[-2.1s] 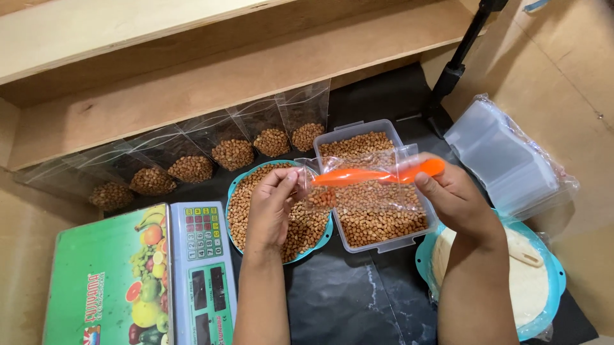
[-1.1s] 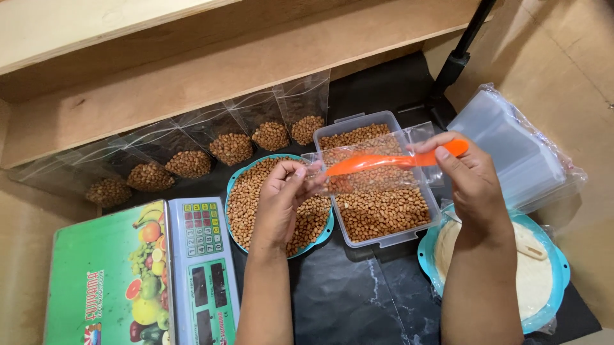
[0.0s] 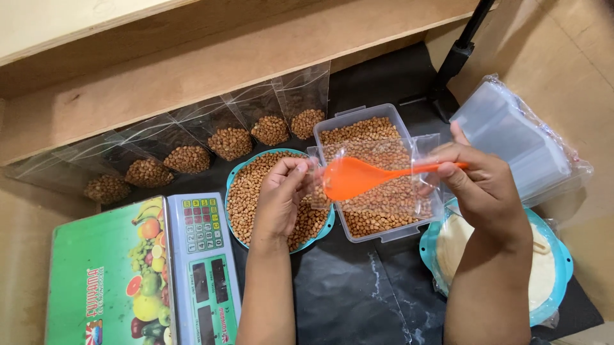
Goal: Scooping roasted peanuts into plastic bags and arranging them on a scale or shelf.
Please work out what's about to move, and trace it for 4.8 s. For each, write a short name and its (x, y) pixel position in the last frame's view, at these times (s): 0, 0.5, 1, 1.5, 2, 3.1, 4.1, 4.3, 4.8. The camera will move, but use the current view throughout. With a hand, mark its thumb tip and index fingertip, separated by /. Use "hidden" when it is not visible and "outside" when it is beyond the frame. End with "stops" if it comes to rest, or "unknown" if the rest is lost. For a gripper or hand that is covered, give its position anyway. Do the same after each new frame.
orange plastic spoon: (379, 175) (374, 164) (359, 166) (351, 164) (365, 165) (375, 161) (378, 152) stops
clear zip bag: (376, 174) (366, 159) (363, 165) (365, 165) (378, 165) (375, 161) (370, 157) (369, 160) (373, 156)
left hand: (301, 165)/(306, 165) (298, 162)/(300, 158) (329, 183)/(298, 138) (338, 184)/(297, 133) (308, 166)/(307, 154) (304, 167)/(305, 170) (303, 161)/(304, 160) (303, 162)/(304, 162) (301, 169)/(306, 156)
right hand: (440, 167)/(425, 167) (441, 166)/(424, 165) (427, 168)/(398, 166) (429, 167)/(388, 172) (448, 148)/(417, 156) (443, 150)/(421, 161) (435, 143)/(427, 136) (435, 146)/(424, 142) (450, 152)/(440, 141)

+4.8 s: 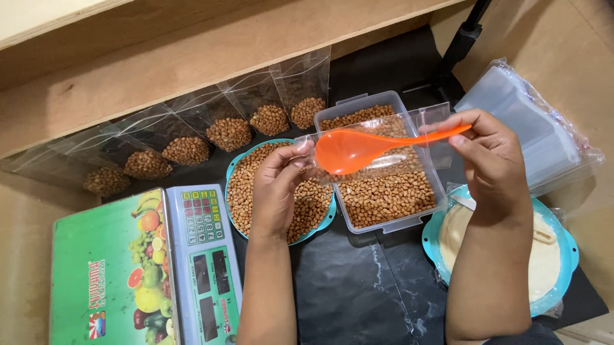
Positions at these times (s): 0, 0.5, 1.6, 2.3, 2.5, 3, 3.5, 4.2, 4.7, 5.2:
orange plastic spoon: (378, 146) (383, 151) (390, 137) (395, 138) (403, 138) (412, 132) (417, 129) (397, 162) (391, 154) (392, 151)
clear zip bag: (374, 146) (383, 150) (386, 145) (393, 153) (403, 151) (406, 140) (405, 137) (390, 150) (382, 146) (379, 145)
left hand: (299, 161)/(304, 147) (304, 158)/(305, 152) (319, 163)/(321, 160) (311, 180)/(320, 160) (319, 177)/(328, 160) (324, 163)/(334, 142) (316, 156)/(328, 130) (323, 154)/(326, 155) (311, 153)/(315, 154) (307, 152)/(310, 154)
right hand: (455, 140)/(444, 128) (461, 140)/(455, 134) (451, 125)/(451, 117) (468, 112)/(459, 114) (477, 111)/(466, 112) (493, 105)/(482, 107) (492, 113)/(487, 119) (446, 160)/(452, 155) (449, 141)/(447, 132) (449, 141)/(445, 122)

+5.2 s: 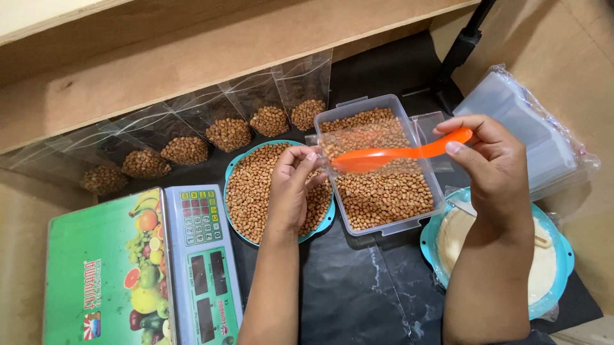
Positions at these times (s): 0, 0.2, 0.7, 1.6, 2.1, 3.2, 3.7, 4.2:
orange plastic spoon: (393, 154) (393, 149) (394, 141) (381, 144) (365, 160) (349, 166) stops
clear zip bag: (380, 149) (379, 146) (373, 144) (376, 146) (377, 160) (363, 170) stops
left hand: (308, 154)/(311, 156) (313, 156)/(317, 148) (294, 151)/(296, 152) (302, 154)/(303, 145) (305, 161)/(308, 141) (297, 153)/(307, 137) (294, 151)/(299, 151) (292, 151)/(294, 153)
right hand: (450, 146)/(446, 127) (450, 146)/(443, 126) (463, 139)/(465, 128) (440, 148)/(431, 140) (427, 170)/(426, 159) (415, 186)/(403, 179) (414, 182)/(397, 181) (402, 183)/(381, 173)

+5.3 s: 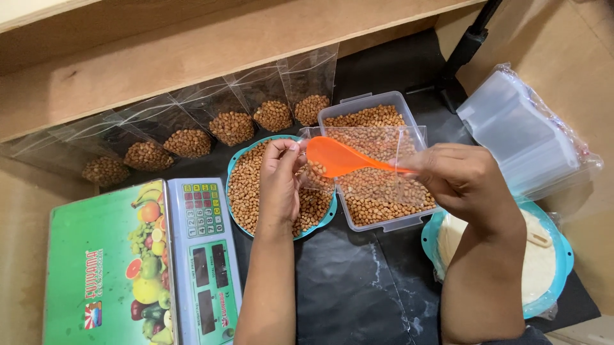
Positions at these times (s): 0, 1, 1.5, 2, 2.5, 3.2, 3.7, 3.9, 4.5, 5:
orange plastic spoon: (359, 161) (347, 166) (365, 165) (362, 183) (375, 167) (430, 129) (402, 169) (407, 159) (368, 165) (336, 167)
clear zip bag: (365, 163) (358, 172) (379, 169) (376, 172) (367, 168) (309, 166) (324, 190) (327, 182) (333, 165) (350, 171)
left hand: (295, 146)/(294, 147) (295, 147)/(296, 147) (355, 210)/(311, 122) (392, 227)/(372, 140) (379, 197)/(354, 134) (355, 190)/(289, 126) (369, 203)/(303, 156) (366, 191)/(304, 145) (360, 170)/(316, 134) (373, 172)/(355, 151)
right hand: (416, 174)/(402, 165) (392, 184)/(377, 172) (424, 177)/(410, 161) (390, 189)/(382, 182) (412, 165)/(419, 160) (475, 126)/(481, 116) (432, 169)/(432, 161) (436, 157)/(434, 152) (427, 172)/(426, 165) (377, 171)/(372, 165)

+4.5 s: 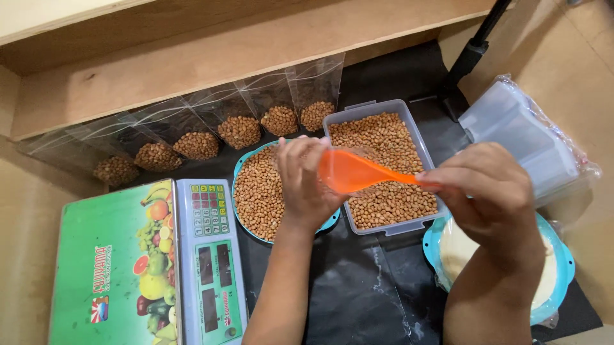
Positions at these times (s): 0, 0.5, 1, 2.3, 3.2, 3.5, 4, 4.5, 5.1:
orange plastic spoon: (372, 173) (341, 175) (363, 149) (362, 161) (359, 165) (357, 170) (369, 154) (372, 146) (362, 145)
clear zip bag: (338, 172) (354, 179) (369, 152) (376, 166) (373, 165) (372, 166) (382, 156) (386, 152) (381, 146)
left hand: (364, 178)/(322, 142) (377, 180)/(360, 159) (348, 184)/(295, 142) (304, 146)/(309, 147) (306, 147)/(315, 138) (305, 148)/(310, 133) (312, 153)/(317, 146) (321, 156)/(321, 154) (310, 155)/(310, 158)
right hand: (430, 181)/(429, 174) (381, 179)/(376, 173) (422, 165)/(417, 162) (411, 170)/(414, 164) (409, 177)/(399, 170) (406, 182)/(400, 173) (416, 169)/(412, 159) (420, 160)/(420, 151) (418, 164)/(413, 145)

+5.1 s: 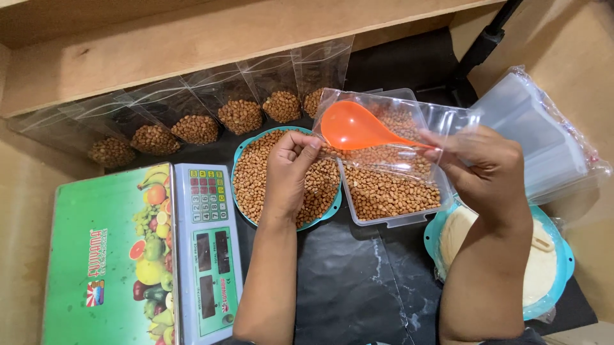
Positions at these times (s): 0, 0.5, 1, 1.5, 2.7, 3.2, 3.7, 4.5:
orange plastic spoon: (372, 132) (373, 129) (366, 153) (369, 166) (357, 158) (365, 161) (372, 179) (441, 136)
clear zip bag: (391, 134) (381, 132) (387, 148) (385, 156) (374, 159) (389, 163) (384, 180) (307, 152)
left hand: (316, 141)/(316, 144) (309, 137)/(310, 142) (309, 135)/(317, 119) (312, 140)/(320, 134) (307, 137)/(312, 141) (385, 202)/(343, 112) (399, 205)/(386, 142) (339, 174)/(299, 109)
right hand: (429, 154)/(426, 133) (431, 162)/(420, 151) (427, 172)/(414, 160) (435, 181)/(415, 173) (413, 175)/(397, 163) (419, 175)/(404, 165) (402, 185)/(395, 185) (483, 150)/(489, 142)

